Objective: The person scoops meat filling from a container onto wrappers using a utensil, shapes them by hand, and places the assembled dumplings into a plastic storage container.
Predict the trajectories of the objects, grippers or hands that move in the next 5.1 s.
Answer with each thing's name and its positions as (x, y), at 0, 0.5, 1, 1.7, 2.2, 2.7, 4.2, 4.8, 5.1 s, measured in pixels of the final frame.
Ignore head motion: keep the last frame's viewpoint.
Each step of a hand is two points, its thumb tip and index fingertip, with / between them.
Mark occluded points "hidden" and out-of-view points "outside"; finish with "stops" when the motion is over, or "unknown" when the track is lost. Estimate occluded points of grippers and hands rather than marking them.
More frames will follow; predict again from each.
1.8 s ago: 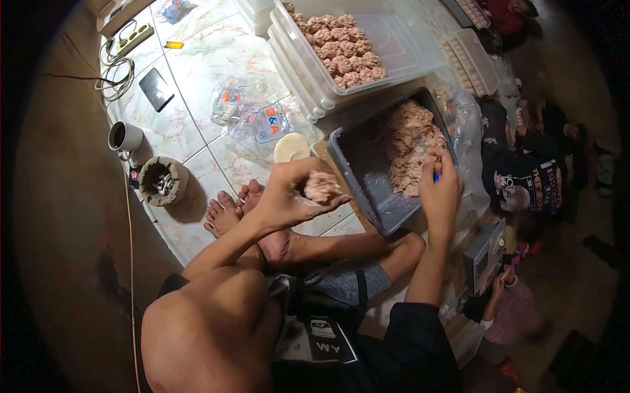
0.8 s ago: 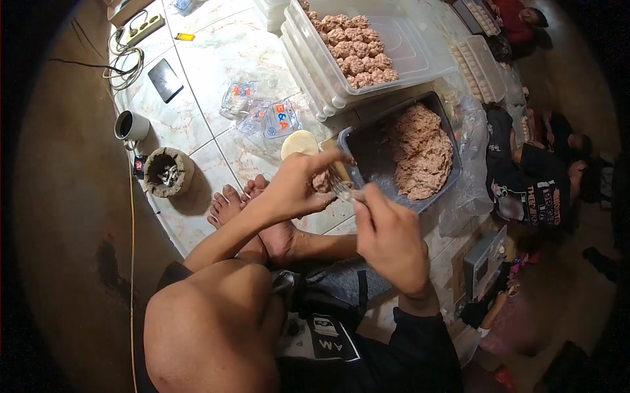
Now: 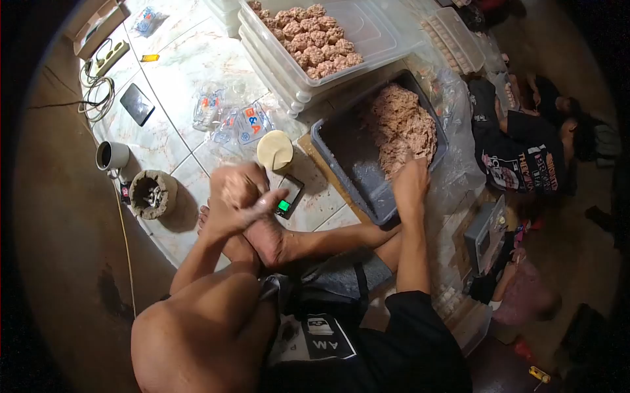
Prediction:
metal fork with blue handle: (411, 160) (385, 152) (370, 176) (372, 177) (323, 178) (313, 181) (330, 183) (341, 180) (415, 158)
meat dumpling in round wrapper: (239, 189) (291, 184) (289, 185) (284, 186) hidden hidden hidden hidden hidden
meat dumpling in round wrapper: hidden hidden hidden (267, 149) (292, 160) (282, 164) (291, 160) (297, 156) (299, 156)
left hand: (283, 193)/(261, 197) (290, 199)/(293, 182) (287, 182)/(280, 166) (271, 143)/(272, 138) (270, 126)/(317, 142) (254, 134)/(297, 141) (298, 155)/(318, 140) (296, 155)/(321, 133) (291, 145)/(318, 135)
right hand: (405, 167)/(406, 156) (382, 162)/(385, 154) (379, 185)/(373, 174) (379, 185)/(375, 171) (329, 185)/(323, 171) (326, 195)/(323, 185) (347, 194)/(343, 188) (356, 194)/(349, 189) (419, 173)/(415, 162)

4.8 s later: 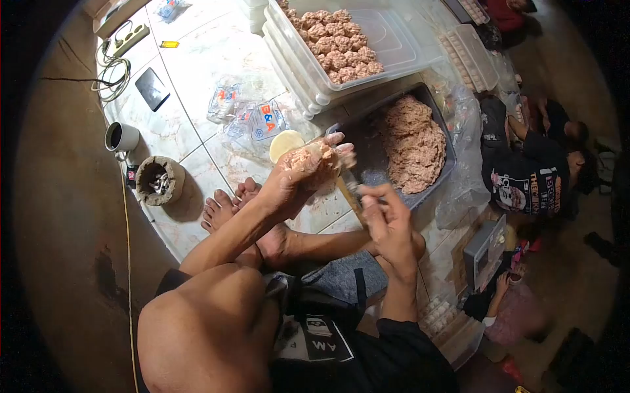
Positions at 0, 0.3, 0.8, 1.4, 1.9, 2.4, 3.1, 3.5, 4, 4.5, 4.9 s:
metal fork with blue handle: (353, 186) (427, 170) (332, 182) (330, 180) (372, 173) (391, 161) (341, 202) (357, 187) (343, 192) (339, 196) (336, 200)
meat dumpling in round wrapper: (313, 157) (315, 158) (304, 164) (300, 170) (294, 169) (305, 168) (307, 177) (299, 171) (306, 176) (306, 171) (315, 180)
left hand: (314, 156)/(337, 137) (309, 146)/(335, 139) (269, 129)/(321, 141) (263, 132)/(315, 151) (265, 127)/(314, 140) (327, 186)/(324, 163) (335, 194)/(320, 171) (331, 188)/(312, 148) (342, 197)/(326, 172) (343, 193)/(323, 175) (332, 179)/(317, 171)
right hand: (367, 200)/(360, 195) (430, 185)/(427, 174) (345, 197)/(343, 191) (337, 200)/(336, 193) (345, 183)/(359, 170) (389, 178)/(388, 167) (349, 213)/(347, 206) (365, 210)/(364, 197) (349, 218)/(345, 214) (338, 217)/(342, 219) (350, 210)/(352, 206)

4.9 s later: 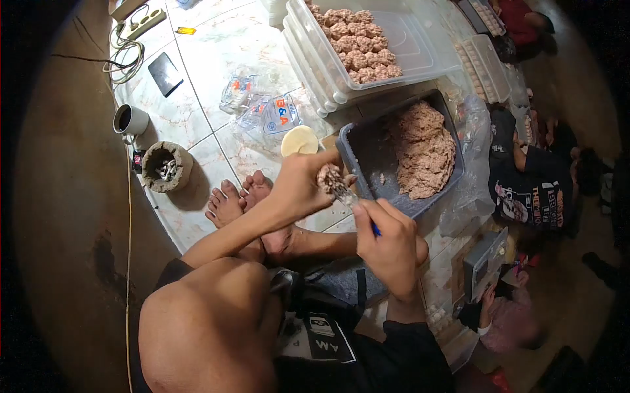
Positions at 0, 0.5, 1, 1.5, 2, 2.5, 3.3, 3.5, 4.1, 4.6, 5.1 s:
metal fork with blue handle: (350, 199) (379, 197) (422, 170) (451, 197) (369, 216) (361, 214) (386, 180) (383, 179) (370, 175) stops
meat dumpling in round wrapper: hidden hidden hidden hidden hidden hidden (305, 192) (305, 192) (412, 118) outside hidden
meat dumpling in round wrapper: (329, 178) (324, 177) (321, 176) (331, 194) (336, 196) (333, 196) (296, 164) (269, 186) (288, 177) (279, 177) (275, 133)
left hand: (346, 178)/(332, 170) (322, 187)/(321, 173) (339, 192)/(329, 170) (354, 219)/(342, 203) (333, 207)/(332, 193) (339, 205)/(345, 189) (329, 161)/(308, 167) (306, 176)/(284, 187) (326, 190)/(304, 192) (310, 177)/(290, 165) (302, 162)/(266, 104)
right hand: (364, 211)/(365, 207) (387, 204)/(386, 203) (428, 176)/(430, 171) (452, 201)/(455, 205) (384, 224)/(386, 219) (372, 223)/(378, 219) (392, 179)/(394, 174) (341, 183)/(347, 173) (408, 127)/(413, 109) outside (305, 13)/outside

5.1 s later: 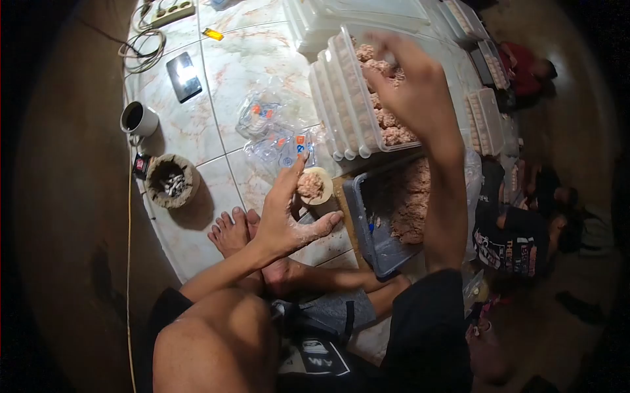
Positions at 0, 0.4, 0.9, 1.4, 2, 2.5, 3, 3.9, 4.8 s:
metal fork with blue handle: (371, 218) (371, 218) (371, 218) (371, 218) (375, 212) (411, 194) (405, 193) (401, 211) (369, 233)
meat dumpling in round wrapper: (310, 185) (351, 104) (384, 44) hidden hidden hidden hidden hidden hidden
meat dumpling in round wrapper: hidden hidden hidden (314, 181) (378, 198) (342, 216) (341, 207) (326, 192) (350, 209)
left hand: (332, 217)/(305, 152) (338, 243)/(318, 164) (325, 219)/(321, 207) (323, 210)/(325, 198) (384, 169)/(391, 180) (348, 202)/(354, 201) (342, 193)/(354, 195) (322, 174)/(335, 174) (328, 175)/(357, 191)
right hand: (369, 75)/(368, 31) (365, 216)/(359, 194) (379, 31)/(381, 39) (390, 25)/(399, 34) (369, 215)/(374, 215) (398, 199)/(401, 198) (396, 201)/(397, 203) (399, 218)/(395, 221) (367, 242)/(369, 240)

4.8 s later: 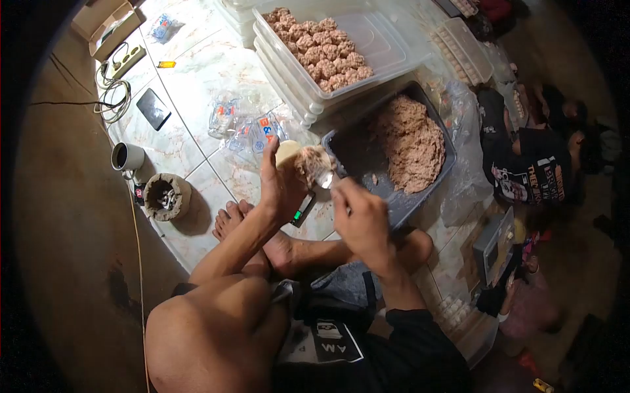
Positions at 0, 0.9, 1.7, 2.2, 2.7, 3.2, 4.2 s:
metal fork with blue handle: (332, 183) (377, 176) (373, 180) (381, 142) (348, 197) (340, 191) (373, 180)
meat dumpling in round wrapper: (311, 166) (311, 167) (298, 179) (295, 172) (314, 188) (313, 191) (310, 172)
left hand: (273, 139)/(316, 147) (280, 140)/(318, 147) (315, 183)/(311, 170) (314, 182)/(311, 169) (331, 187)/(323, 172) (331, 200)/(326, 181) (341, 196)/(325, 172)
right hand: (337, 194)/(340, 192) (360, 184)/(365, 173) (379, 181)/(376, 182) (384, 147)/(384, 148) (357, 201)/(360, 199) (345, 200)/(340, 189) (378, 196)/(374, 187)

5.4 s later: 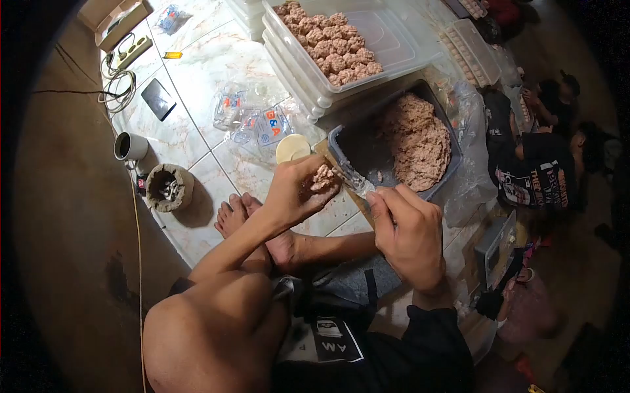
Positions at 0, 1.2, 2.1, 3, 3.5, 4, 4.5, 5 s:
metal fork with blue handle: (365, 189) (433, 157) (347, 211) (393, 195) (417, 180) (400, 157) (389, 143) (381, 135)
meat dumpling in round wrapper: (323, 178) (321, 189) (328, 181) (335, 181) (327, 187) (323, 200) (278, 178) (278, 179)
left hand: (331, 188)/(326, 175) (355, 202)/(348, 179) (340, 171)/(334, 162) (345, 203)/(343, 182) (341, 208)/(333, 195) (343, 205)/(326, 194) (321, 173)/(299, 174) (315, 183)/(294, 177)
right hand: (374, 199)/(381, 204) (435, 157)/(438, 153) (358, 219)/(360, 213) (398, 200)/(402, 194) (415, 184)/(418, 180) (410, 144)/(410, 142) (389, 152)/(389, 156) (385, 141)/(384, 142)

